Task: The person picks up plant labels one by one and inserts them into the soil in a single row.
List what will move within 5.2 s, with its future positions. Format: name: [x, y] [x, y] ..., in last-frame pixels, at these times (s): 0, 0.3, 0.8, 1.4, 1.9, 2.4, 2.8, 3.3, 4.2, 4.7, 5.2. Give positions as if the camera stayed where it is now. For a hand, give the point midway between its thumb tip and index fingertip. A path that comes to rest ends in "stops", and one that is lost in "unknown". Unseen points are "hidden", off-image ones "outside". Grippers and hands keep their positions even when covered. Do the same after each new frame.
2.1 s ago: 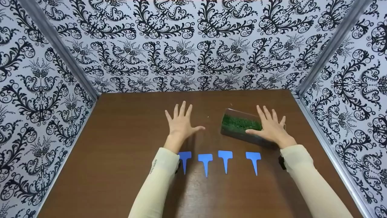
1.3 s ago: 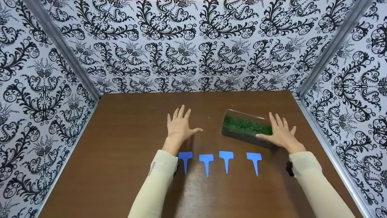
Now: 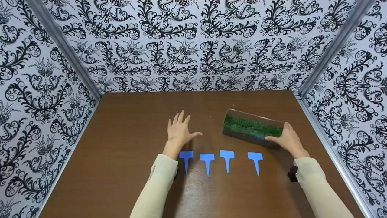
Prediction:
clear rectangular planter with green grass: [253, 129] [254, 129] [247, 129] [239, 131] [236, 132] [236, 132] [232, 132] [227, 132] stops
left hand: [197, 126] [197, 128] [197, 130] [197, 134] [201, 138] [202, 144] [203, 151] [211, 161] [236, 163] [241, 162] [248, 163]
right hand: [277, 131] [278, 132] [272, 131] [264, 131] [262, 132] [264, 132] [260, 131] [253, 131] stops

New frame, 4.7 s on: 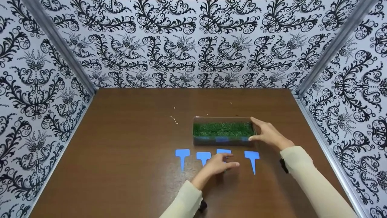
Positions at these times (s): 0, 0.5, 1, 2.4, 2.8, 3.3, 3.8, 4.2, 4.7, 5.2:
blue T-shaped plant label: [253, 159] [253, 159] [253, 159] [252, 156] [252, 157] [253, 157] [255, 159] [247, 152] [239, 141] [238, 129]
left hand: [238, 161] [245, 162] [251, 164] [251, 166] [248, 165] [248, 167] [246, 167] [240, 160] [235, 149] [237, 136]

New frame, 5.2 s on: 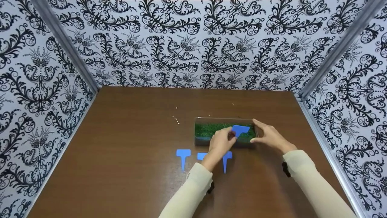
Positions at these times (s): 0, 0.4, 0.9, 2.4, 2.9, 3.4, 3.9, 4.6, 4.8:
blue T-shaped plant label: [240, 130] [241, 128] [244, 125] [248, 126] [248, 127] [248, 128] stops
left hand: [238, 137] [239, 134] [242, 131] [247, 129] stops

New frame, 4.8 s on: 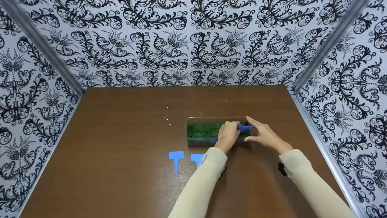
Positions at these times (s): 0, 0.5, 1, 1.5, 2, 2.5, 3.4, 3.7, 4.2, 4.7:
left hand: [241, 130] [240, 130] [240, 130] [240, 129] [234, 127] [228, 126] [220, 152] [219, 158] [218, 164] [219, 167]

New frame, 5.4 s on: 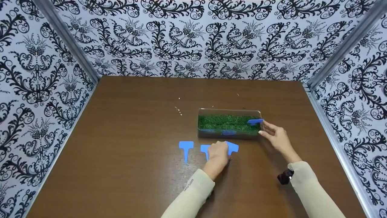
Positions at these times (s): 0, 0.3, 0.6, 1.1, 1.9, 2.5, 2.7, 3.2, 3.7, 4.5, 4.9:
blue T-shaped plant label: [232, 148] [231, 148] [231, 148] [235, 149] [230, 142] [228, 133] [228, 131] [227, 128] [227, 122] [229, 113] [233, 116]
left hand: [229, 156] [227, 158] [226, 159] [228, 161] [228, 151] [227, 142] [227, 140] [227, 135] [227, 129] [228, 120] [233, 120]

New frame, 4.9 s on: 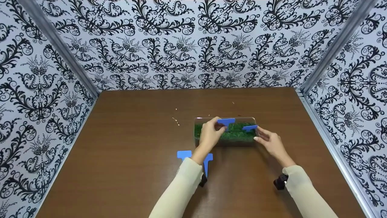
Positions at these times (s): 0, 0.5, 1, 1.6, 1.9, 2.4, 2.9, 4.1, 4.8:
blue T-shaped plant label: [226, 123] [230, 121] [233, 123] [235, 125] [234, 127] stops

